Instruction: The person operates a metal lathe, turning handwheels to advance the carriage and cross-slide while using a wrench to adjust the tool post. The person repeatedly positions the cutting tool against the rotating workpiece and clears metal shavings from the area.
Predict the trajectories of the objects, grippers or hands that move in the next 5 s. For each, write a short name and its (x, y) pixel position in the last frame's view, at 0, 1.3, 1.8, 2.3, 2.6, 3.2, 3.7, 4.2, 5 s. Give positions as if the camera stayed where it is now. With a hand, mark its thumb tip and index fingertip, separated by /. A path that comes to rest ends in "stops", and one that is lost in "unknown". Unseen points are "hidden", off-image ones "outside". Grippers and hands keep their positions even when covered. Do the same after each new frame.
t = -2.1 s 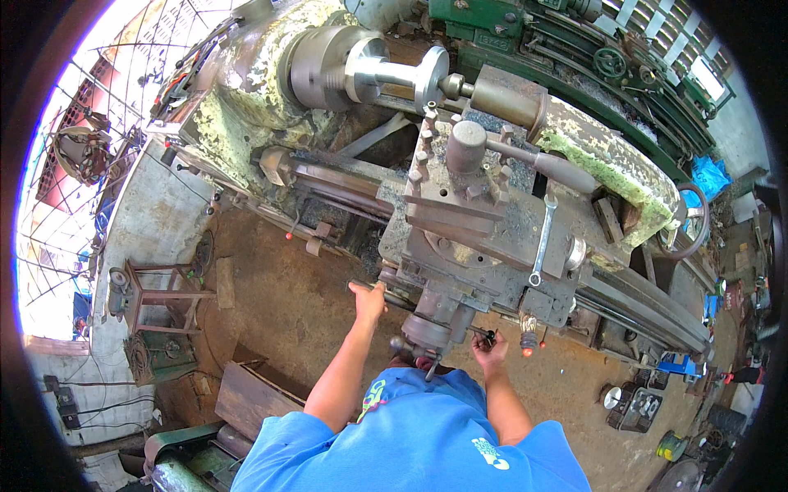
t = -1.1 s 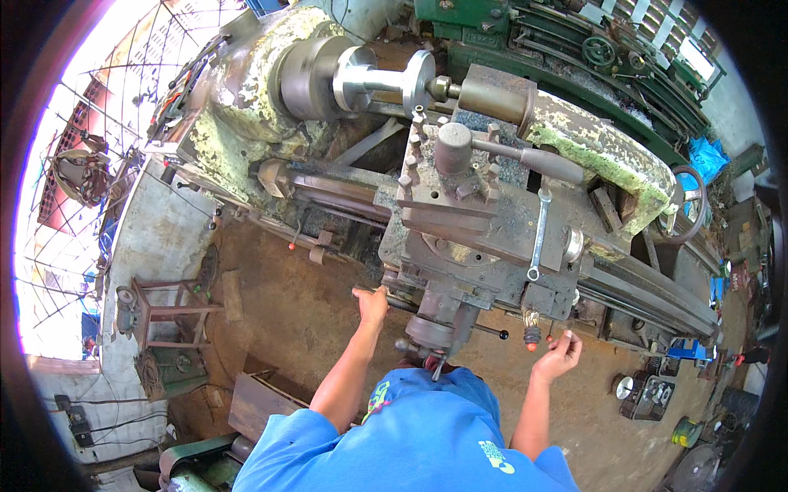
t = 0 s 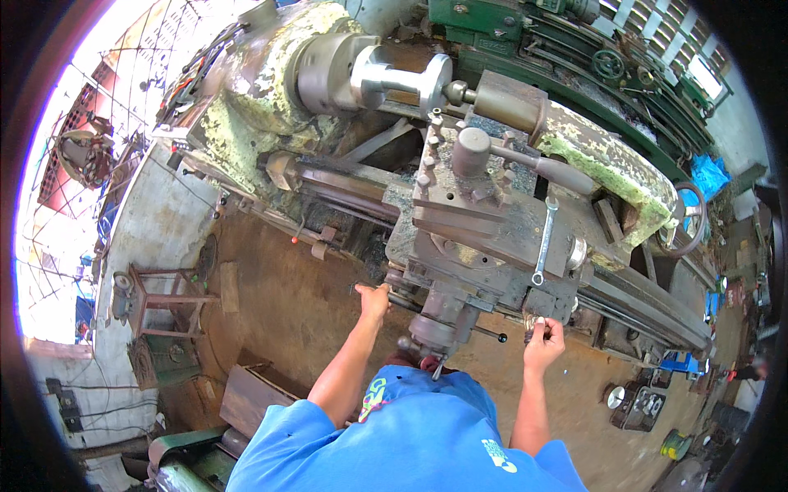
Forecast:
lathe carriage with tool post: (479, 236) (488, 237) (491, 247) (488, 245) (486, 243) stops
left hand: (387, 285)/(364, 286) (426, 333)/(434, 334) (418, 329)/(414, 329) (373, 292)/(380, 302) (372, 280)/(375, 281) (371, 280)/(377, 283) (371, 279)/(376, 281) (381, 283)/(383, 290) (374, 279)/(372, 289)
right hand: (542, 320)/(541, 323) (536, 326)/(540, 328) (432, 347)/(467, 334) (425, 335)/(467, 325) (424, 332)/(468, 321) (434, 337)/(463, 318) (451, 344)/(456, 316) (482, 339)/(484, 335) (500, 332)/(495, 334)

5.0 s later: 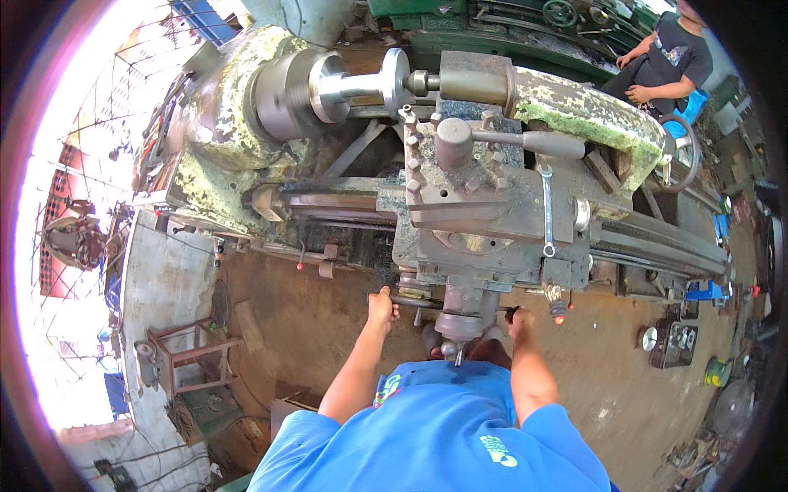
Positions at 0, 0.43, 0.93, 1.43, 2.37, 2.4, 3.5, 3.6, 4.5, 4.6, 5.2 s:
ribbed switch lever with orange tip: (558, 309) (558, 309) (558, 309) (538, 287) (547, 266) (547, 266) stops
left hand: (386, 286)/(388, 295) (384, 285)/(367, 289) (399, 288)/(368, 286) (405, 367)/(391, 364) (395, 378)/(390, 374) (397, 382)/(393, 378) (402, 405)/(398, 403) stops
right hand: (523, 305)/(518, 308) (526, 311)/(522, 316) (566, 293)/(567, 287) (533, 280)/(536, 277) (541, 263)/(548, 261) stops

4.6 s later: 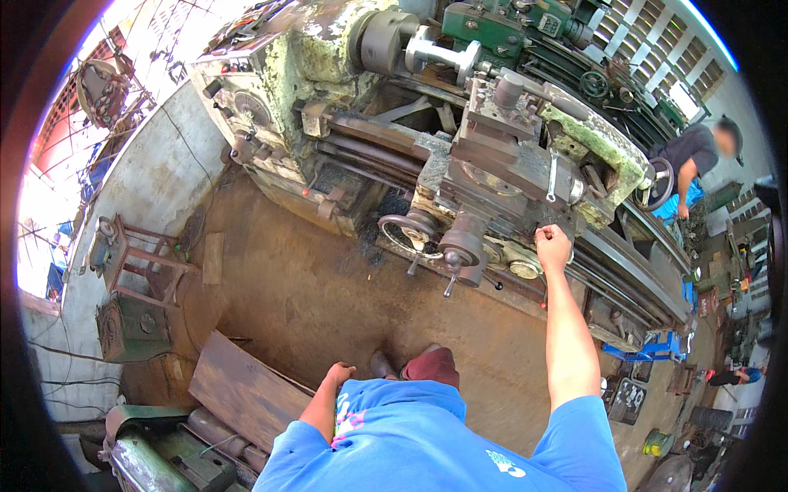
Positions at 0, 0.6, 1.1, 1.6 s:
ribbed switch lever with orange tip: (543, 235) (543, 235) (543, 234) (545, 259)
right hand: (539, 229)/(543, 231) (539, 229)/(542, 232) (538, 229)/(542, 231) (507, 346)/(507, 344)

